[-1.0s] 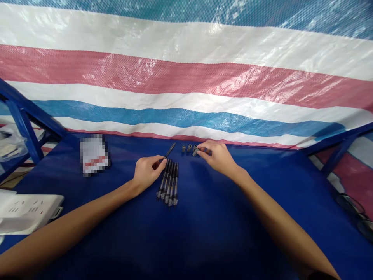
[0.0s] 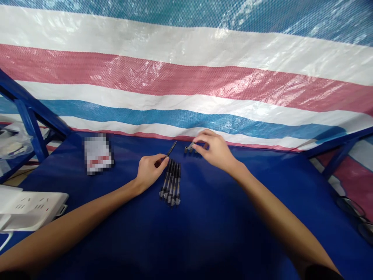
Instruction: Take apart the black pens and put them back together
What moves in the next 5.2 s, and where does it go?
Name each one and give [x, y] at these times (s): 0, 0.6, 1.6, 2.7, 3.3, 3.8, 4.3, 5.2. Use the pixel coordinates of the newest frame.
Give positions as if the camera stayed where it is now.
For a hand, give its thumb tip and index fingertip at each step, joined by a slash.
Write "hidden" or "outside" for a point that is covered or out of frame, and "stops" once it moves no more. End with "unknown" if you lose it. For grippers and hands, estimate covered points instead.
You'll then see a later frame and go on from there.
black pen: [168, 154] [166, 153] [185, 170] [184, 172] [185, 174] [187, 181] stops
gray pen grip sleeve: [190, 148] [180, 148] stops
left hand: [168, 159]/[168, 160] [167, 157]/[167, 160] [185, 220]/[195, 203] [189, 210]/[196, 203] [190, 212]/[196, 203] [175, 169]/[170, 174] [173, 169]/[165, 176] [176, 167]/[177, 164]
right hand: [195, 144]/[193, 145] [184, 146]/[180, 144] [188, 160]/[185, 162] [186, 166]/[178, 160] [185, 165]/[179, 161] [189, 161]/[184, 161] stops

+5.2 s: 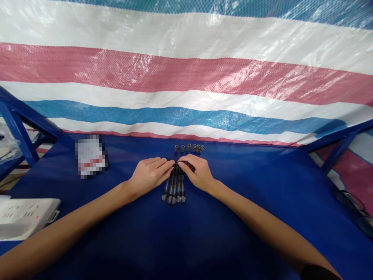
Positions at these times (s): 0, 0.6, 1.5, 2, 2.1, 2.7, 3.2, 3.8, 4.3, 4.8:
black pen: [167, 183] [175, 160] [171, 159] [171, 161] [171, 161] [170, 164] [173, 166] [174, 162] [172, 167] [171, 168]
gray pen grip sleeve: [202, 149] [202, 147] [188, 158] [185, 160] [182, 160] [180, 164] [181, 165] [189, 159] [184, 167] [183, 168]
right hand: [181, 161]/[177, 162] [202, 149]/[202, 146] [192, 161]/[192, 163] [185, 162]/[180, 158] [184, 161]/[178, 157] [184, 166]/[175, 162] [182, 167]/[177, 163] [187, 162]/[184, 161] [182, 169]/[179, 168] [180, 170]/[176, 169]

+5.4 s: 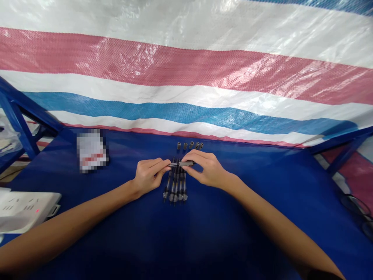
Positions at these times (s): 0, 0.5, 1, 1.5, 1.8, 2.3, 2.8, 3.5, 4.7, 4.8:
black pen: [174, 164] [175, 166] [174, 164] [174, 166] [172, 158] [164, 182] [154, 194] stops
black pen: [169, 180] [169, 180] [169, 180] [169, 180] [169, 180] [169, 180] [172, 170] [180, 160] [175, 162] [175, 161]
gray pen grip sleeve: [186, 163] [186, 166] [184, 162] [181, 164] [176, 155] [166, 165] hidden hidden hidden hidden
left hand: [169, 167]/[172, 163] [169, 168]/[173, 165] [168, 165]/[171, 163] [173, 168]/[175, 161] [171, 160]/[167, 161] [170, 167]/[164, 167] [170, 170]/[166, 171] [175, 168]/[183, 158] [169, 163]/[172, 161] [169, 163]/[172, 161]
right hand: [185, 166]/[182, 164] [185, 167]/[181, 167] [191, 163]/[189, 163] [187, 165]/[186, 165] [189, 155]/[187, 154] [184, 167]/[181, 160] [184, 167]/[180, 161] [189, 155]/[188, 155] [207, 146]/[206, 147] [206, 147]/[205, 148]

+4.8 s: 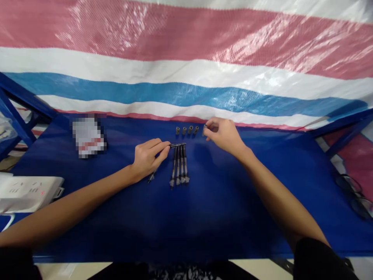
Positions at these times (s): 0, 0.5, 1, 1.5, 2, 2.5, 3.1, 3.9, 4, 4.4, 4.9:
gray pen grip sleeve: [205, 131] [196, 141] [188, 145] [182, 148] [182, 146] [183, 147] [181, 145] [186, 144] [186, 144] [188, 147] [187, 147]
right hand: [205, 132]/[204, 134] [197, 142]/[193, 144] [186, 147]/[179, 143] [187, 148]/[175, 146] [187, 144]/[179, 144] [187, 146]/[179, 146] [187, 143]/[181, 144] [189, 145]/[186, 144] [189, 146]/[186, 145] [186, 151]/[183, 150] [185, 150]/[183, 149]

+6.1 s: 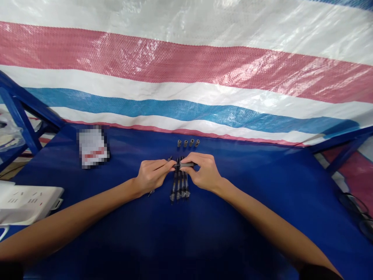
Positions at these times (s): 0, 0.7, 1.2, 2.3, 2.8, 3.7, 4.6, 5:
right hand: [182, 165]/[181, 167] [179, 166]/[180, 168] [183, 164]/[182, 162] [194, 150]/[195, 160] [196, 150]/[193, 158] [189, 154]/[193, 160] [195, 153]/[197, 158] [193, 153]/[193, 155]

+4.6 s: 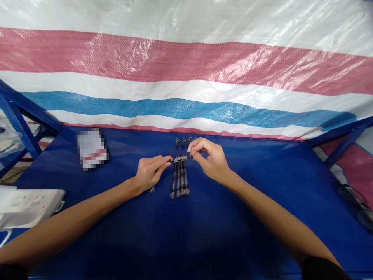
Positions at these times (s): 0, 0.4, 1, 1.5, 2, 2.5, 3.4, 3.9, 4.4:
black pen: [186, 177] [186, 177] [186, 177] [186, 177] [186, 177] [186, 177] [198, 173] [176, 158] [176, 162]
black pen: [152, 190] [152, 190] [152, 190] [152, 190] [152, 190] [162, 178] [166, 180] stops
black pen: [174, 160] [173, 159] [174, 161] [174, 161] [164, 160] [166, 178] [169, 179] stops
gray pen grip sleeve: [181, 159] [180, 158] [181, 159] [181, 159] [170, 154] [168, 162] [171, 162] hidden hidden
left hand: [169, 162]/[173, 159] [168, 162]/[173, 159] [169, 164]/[173, 160] [170, 163]/[174, 159] [168, 160]/[160, 165] [169, 170]/[156, 175] [168, 160]/[169, 163] [170, 161]/[174, 154] [173, 164]/[174, 159]
right hand: [193, 150]/[195, 155] [191, 151]/[191, 153] [186, 160]/[185, 161] [186, 160]/[185, 160] [187, 149]/[184, 150] [186, 157]/[186, 159] [192, 157]/[188, 150] [184, 156]/[188, 154] [181, 163]/[183, 164]

